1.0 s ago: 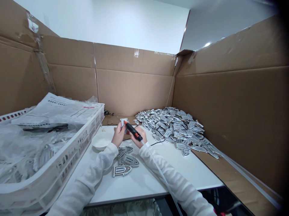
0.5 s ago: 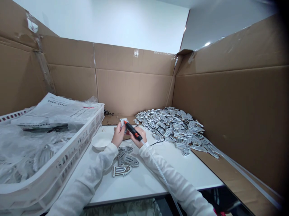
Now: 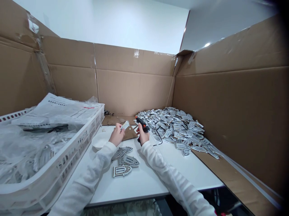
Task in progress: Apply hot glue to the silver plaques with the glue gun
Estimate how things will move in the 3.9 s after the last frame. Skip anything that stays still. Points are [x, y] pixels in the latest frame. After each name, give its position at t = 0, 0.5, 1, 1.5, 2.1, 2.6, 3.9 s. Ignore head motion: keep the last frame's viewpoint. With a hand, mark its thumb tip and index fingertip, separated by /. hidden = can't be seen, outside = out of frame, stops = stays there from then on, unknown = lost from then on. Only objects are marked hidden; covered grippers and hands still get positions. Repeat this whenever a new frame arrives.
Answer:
black hot glue gun: [142, 125] [134, 129] [133, 132] [133, 132] [133, 131] [133, 131] [139, 126]
right hand: [139, 124]/[137, 130] [132, 130]/[133, 133] [129, 133]/[135, 137] [130, 133]/[134, 136] [130, 132]/[134, 136] [130, 132]/[132, 136] [131, 128]/[131, 130]

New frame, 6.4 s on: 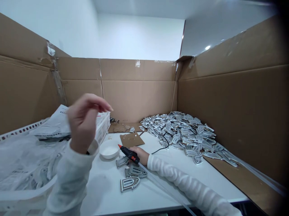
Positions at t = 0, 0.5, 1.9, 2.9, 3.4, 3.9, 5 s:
black hot glue gun: [130, 154] [133, 148] [137, 145] [138, 145] [139, 146] [139, 144] [142, 138]
small white bowl: [109, 151] [112, 148] [118, 141] [121, 129] [121, 131] [119, 142] [124, 140]
silver arched plaque: [122, 161] [127, 153] [132, 148] [132, 148] [133, 148] [134, 146] [136, 144]
left hand: [98, 111]/[107, 110] [111, 154]/[114, 147] [111, 140]/[116, 140] [112, 127]/[116, 123] [112, 130]/[116, 126] [110, 143]/[109, 136] [122, 146]/[122, 145]
right hand: [127, 162]/[129, 157] [132, 154]/[134, 151] [136, 149]/[138, 147] [137, 150]/[139, 148] [139, 149]/[140, 148] [141, 149]/[141, 147] unknown

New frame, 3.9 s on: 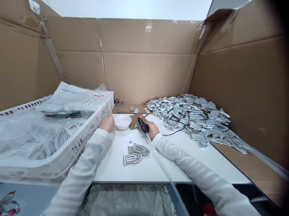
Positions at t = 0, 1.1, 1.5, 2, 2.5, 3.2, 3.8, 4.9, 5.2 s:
black hot glue gun: [143, 125] [146, 119] [147, 117] [147, 115] [147, 116] [146, 116] [154, 114] stops
silver arched plaque: [138, 126] [139, 125] [140, 124] [139, 123] [140, 125] [139, 124] [143, 118] stops
left hand: [113, 122]/[112, 115] [125, 125]/[125, 125] [127, 122]/[127, 119] [131, 115]/[131, 116] [125, 111]/[124, 113] [125, 115]/[126, 118] [140, 115]/[138, 117] [144, 118]/[142, 116] [142, 117]/[142, 116]

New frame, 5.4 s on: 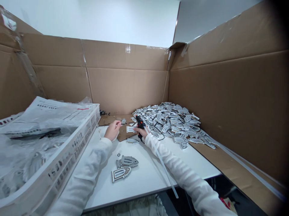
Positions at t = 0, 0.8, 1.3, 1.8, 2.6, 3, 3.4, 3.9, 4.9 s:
black hot glue gun: [140, 123] [138, 129] [132, 133] [135, 124] [140, 121] [136, 124] [135, 125] [136, 125] [137, 128]
silver arched plaque: [131, 129] [134, 136] hidden hidden hidden hidden hidden hidden [135, 135]
silver arched plaque: [132, 141] [132, 141] [132, 141] [130, 131] [131, 129] [130, 129] [130, 130] [129, 130] [134, 135]
left hand: [121, 125]/[122, 125] [111, 129]/[111, 132] [121, 126]/[121, 128] [118, 122]/[117, 124] [130, 127]/[127, 126] [129, 126]/[127, 126] [130, 128]/[128, 129] [130, 127]/[128, 129] [114, 137]/[112, 134]
right hand: [133, 129]/[137, 127] [138, 134]/[137, 132] [132, 141]/[132, 136] [131, 134]/[133, 131] [133, 127]/[134, 126] [130, 131]/[131, 126] [130, 132]/[130, 127] [130, 132]/[130, 127] [137, 134]/[137, 130]

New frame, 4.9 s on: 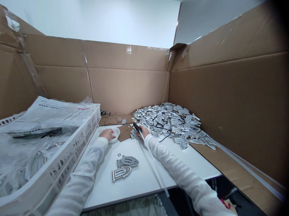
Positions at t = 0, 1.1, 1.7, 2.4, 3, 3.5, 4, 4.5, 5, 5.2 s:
black hot glue gun: [137, 128] [128, 147] [139, 123] [139, 124] [136, 128] [133, 131] [126, 146] [127, 145] [131, 137] [137, 126]
silver arched plaque: [131, 161] [130, 160] [131, 130] [132, 128] [131, 130] [130, 141] hidden hidden hidden hidden
silver arched plaque: [121, 163] [121, 163] [121, 163] [121, 163] [121, 163] [121, 163] [121, 163] [124, 159] [124, 147] [127, 132]
left hand: [115, 137]/[113, 133] [109, 121]/[109, 123] [127, 127]/[125, 129] [130, 130]/[128, 131] [126, 126]/[125, 130] [115, 138]/[113, 138] [114, 139]/[113, 137] [113, 127]/[113, 128] [112, 122]/[110, 126] [116, 124]/[115, 127]
right hand: [137, 134]/[137, 131] [130, 158]/[130, 151] [134, 129]/[138, 126] [132, 129]/[136, 127] unknown

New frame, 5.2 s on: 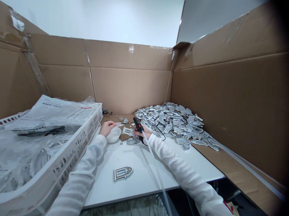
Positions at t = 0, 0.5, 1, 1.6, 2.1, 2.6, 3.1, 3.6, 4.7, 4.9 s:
black hot glue gun: [138, 125] [138, 124] [138, 125] [148, 121] [147, 122] [147, 122] [146, 122] [146, 122] [136, 130] [136, 128]
silver arched plaque: [129, 131] [131, 130] [131, 133] [138, 136] [138, 136] [138, 136] [138, 136] [138, 136] hidden hidden
left hand: [118, 123]/[116, 126] [129, 129]/[124, 130] [130, 131]/[127, 127] [134, 140]/[133, 140] [132, 142]/[134, 142] [132, 144]/[133, 142] [132, 146]/[132, 142] [132, 146]/[133, 141] [111, 137]/[111, 135] [112, 136]/[112, 135]
right hand: [132, 135]/[136, 131] [132, 132]/[137, 129] [132, 133]/[137, 129] [141, 126]/[144, 124] [141, 126]/[144, 125] [141, 127]/[144, 125] [140, 127]/[143, 126] [140, 127]/[142, 126] [137, 137]/[136, 135] [136, 135]/[136, 132]

